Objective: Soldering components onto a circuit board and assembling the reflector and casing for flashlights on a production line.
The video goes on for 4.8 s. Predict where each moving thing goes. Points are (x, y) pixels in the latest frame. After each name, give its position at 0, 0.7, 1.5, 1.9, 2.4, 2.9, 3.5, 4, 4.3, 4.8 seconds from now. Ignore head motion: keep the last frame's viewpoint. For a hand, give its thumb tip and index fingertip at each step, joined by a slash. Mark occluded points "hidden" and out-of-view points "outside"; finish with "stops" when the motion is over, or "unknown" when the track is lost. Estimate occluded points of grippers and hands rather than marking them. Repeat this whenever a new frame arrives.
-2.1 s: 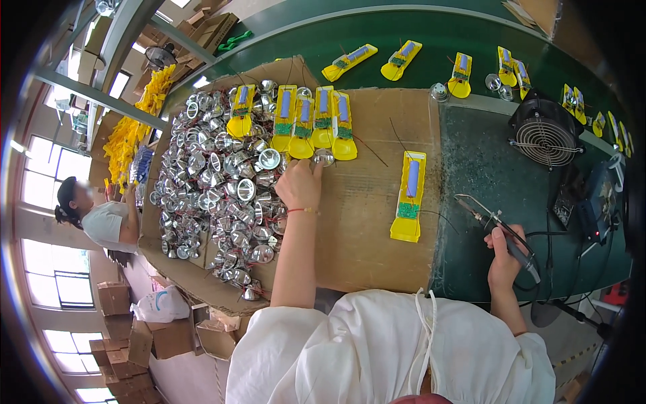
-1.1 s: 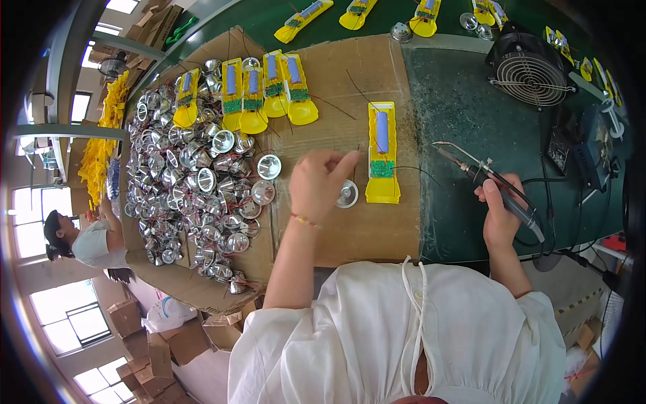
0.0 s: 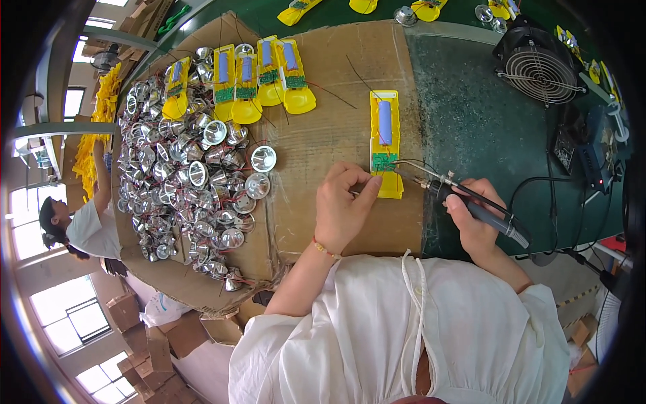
soldering iron with solder feeder: (470, 207) (465, 210) (462, 202) (469, 205) (501, 185) (492, 183) (493, 187) (503, 168) (507, 174) (476, 211)
yellow flashlight casing with battery and board: (386, 143) (386, 143) (386, 143) (386, 143) (379, 146) outside outside stops
yellow flashlight casing with battery and board: (363, 5) (363, 5) (363, 5) (363, 5) (363, 5) (363, 5) outside (389, 137) (388, 142) (388, 142)
silver reflector with wires: hidden hidden (364, 207) (363, 209) (371, 210) (338, 16) (350, 8) outside stops
silver reflector with wires: (263, 159) (263, 159) (263, 159) (263, 159) (263, 159) (263, 159) (263, 159) (263, 159) (300, 177) (373, 215)
left hand: (375, 178)/(370, 180) (373, 177)/(367, 180) (372, 176)/(365, 181) (373, 178)/(364, 182) (365, 176)/(362, 184) (340, 10)/(329, 14) (378, 7)/(366, 8) (354, 173)/(340, 179) (261, 132)/(250, 136) (374, 180)/(370, 179)
right hand: (448, 195)/(456, 193) (444, 202)/(453, 199) (437, 190)/(446, 187) (445, 191)/(452, 187) (484, 173)/(489, 172) (473, 172)/(482, 170) (472, 181)/(485, 175) (494, 158)/(493, 157) (494, 158)/(493, 159) (449, 200)/(459, 193)

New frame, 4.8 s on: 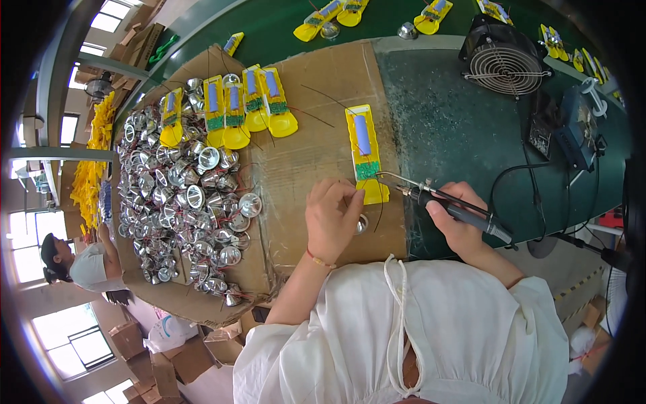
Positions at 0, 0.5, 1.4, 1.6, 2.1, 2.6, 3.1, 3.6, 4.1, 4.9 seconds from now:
soldering iron with solder feeder: (456, 209) (453, 211) (458, 209) (453, 207) (455, 200) (461, 203) (476, 187) (475, 191) (481, 184) (485, 182)
yellow flashlight casing with battery and board: (365, 155) (365, 155) (365, 155) (365, 155) (365, 155) (365, 155) (366, 151) (438, 14) stops
yellow flashlight casing with battery and board: (318, 20) (318, 20) (318, 20) (318, 20) (318, 20) (318, 20) (318, 20) (353, 14) (357, 105) (367, 150)
silver reflector with wires: (359, 223) (344, 205) (351, 218) (353, 217) (355, 214) (355, 215) (362, 220) (412, 20) stops
left hand: (358, 191)/(354, 191) (361, 190)/(356, 191) (352, 193)/(348, 184) (356, 189)/(353, 190) (361, 185)/(356, 189) (360, 186)/(355, 191) (356, 186)/(350, 192) (343, 5)/(338, 6) (340, 132)/(339, 136) (248, 168)/(244, 164)
right hand: (429, 202)/(438, 194) (425, 201)/(434, 196) (433, 198)/(439, 194) (428, 196)/(435, 193) (427, 190)/(433, 188) (437, 189)/(443, 186) (458, 175)/(463, 175) (451, 179)/(459, 176) (461, 174)/(468, 170) (468, 166)/(469, 164)

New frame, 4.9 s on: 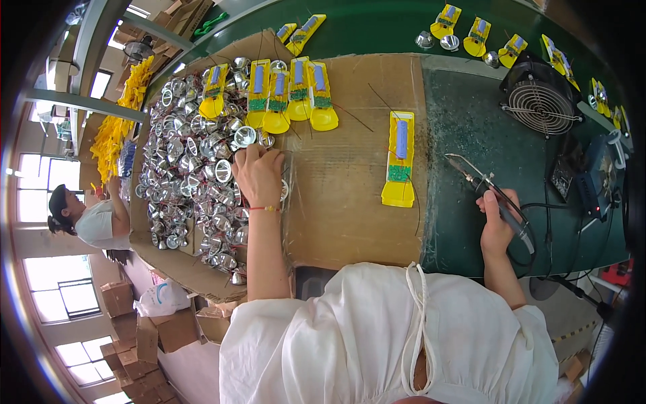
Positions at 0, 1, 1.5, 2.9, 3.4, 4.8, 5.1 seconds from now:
soldering iron with solder feeder: (503, 209) (469, 226) (481, 224) (471, 220) (471, 213) (493, 209) (494, 207)
yellow flashlight casing with battery and board: (400, 159) (400, 159) (400, 159) (400, 159) (400, 159) (410, 41) (422, 31)
silver reflector with wires: hidden hidden (379, 219) hidden (374, 214) (408, 80) (402, 50)
left hand: (280, 153)/(276, 149) (392, 187)/(389, 188) (391, 187)/(387, 188) (382, 191)/(379, 188) (383, 197)/(382, 197) (384, 59)/(376, 62) (324, 93)/(301, 100)
right hand: (489, 191)/(490, 189) (445, 212)/(455, 208) (462, 207)/(469, 205) (447, 206)/(455, 203) (445, 199)/(452, 197) (477, 193)/(481, 193) (479, 192)/(481, 192)

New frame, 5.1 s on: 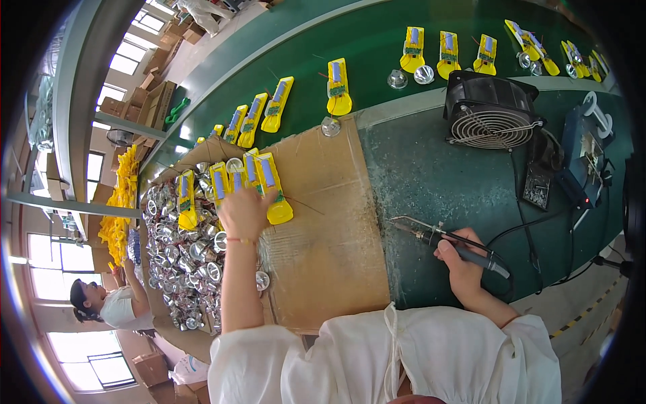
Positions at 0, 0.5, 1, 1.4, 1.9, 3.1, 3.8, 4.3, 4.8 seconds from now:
soldering iron with solder feeder: (460, 249) (463, 247) (475, 251) (465, 257) (456, 268) (412, 279) (429, 287) (429, 282) (421, 283)
yellow flashlight casing with battery and board: (273, 188) (279, 186) (339, 239) stops
left hand: (275, 187)/(258, 198) (283, 209)/(278, 215) (294, 272)/(287, 277) (265, 270)/(260, 267) (271, 270)/(261, 267) (339, 264)/(337, 269) (338, 268)/(331, 261) (348, 279)/(338, 273) (346, 268)/(341, 271)
right hand: (442, 240)/(445, 238) (446, 235)/(449, 235) (455, 238)/(457, 237) (446, 246)/(448, 244) (432, 261)/(437, 254) (387, 275)/(396, 267) (406, 285)/(414, 276) (404, 280)/(413, 270) (396, 278)/(405, 270)

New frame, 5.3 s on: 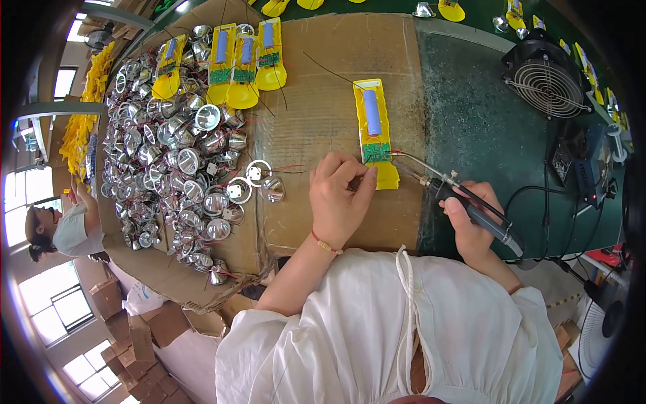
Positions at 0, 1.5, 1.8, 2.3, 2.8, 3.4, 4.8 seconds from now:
soldering iron with solder feeder: (472, 211) (494, 202) (504, 197) (510, 203) (475, 206) (473, 203) (483, 197)
yellow flashlight casing with battery and board: hidden (363, 1) (380, 115) (379, 126) stops
silver reflector with wires: (272, 189) (272, 189) (272, 189) hidden hidden hidden (366, 204)
left hand: (371, 171)/(365, 176) (343, 13)/(336, 17) (362, 146)/(348, 153) (304, 161)/(302, 161) (368, 161)/(364, 166) stops
right hand: (448, 198)/(456, 193) (472, 190)/(483, 185) (485, 182)/(489, 178) (490, 185)/(494, 180) (445, 191)/(456, 185) (443, 188)/(453, 183) (462, 181)/(467, 176)

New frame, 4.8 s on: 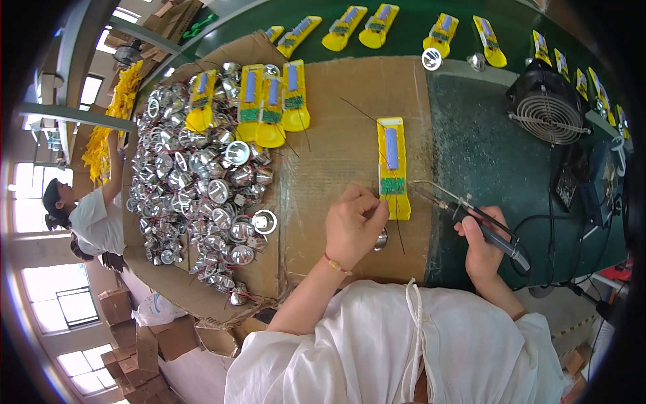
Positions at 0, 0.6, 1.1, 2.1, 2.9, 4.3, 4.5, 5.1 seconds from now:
soldering iron with solder feeder: (485, 231) (509, 222) (508, 224) (497, 229) (510, 218) (470, 231) (471, 234) (472, 239)
yellow flashlight casing with battery and board: (393, 169) (393, 169) (391, 168) (441, 28) stops
yellow flashlight casing with battery and board: (344, 28) (344, 28) (344, 28) (362, 19) (389, 174) stops
silver reflector with wires: (378, 239) (363, 230) (382, 234) (430, 44) stops
silver reflector with wires: hidden hidden (294, 258) hidden (298, 246) (372, 242) stops
left hand: (383, 203)/(378, 209) (344, 229)/(330, 197) (382, 195)/(369, 200) (375, 39)/(365, 43) (290, 237)/(274, 238) (377, 201)/(373, 206) (378, 202)/(372, 208) (386, 207)/(382, 208)
right hand: (465, 218)/(471, 213) (488, 205)/(490, 202) (493, 207)/(494, 205) (478, 219)/(486, 216) (494, 203)/(495, 200) (447, 220)/(453, 215) (447, 224)/(454, 218) (449, 228)/(456, 223)

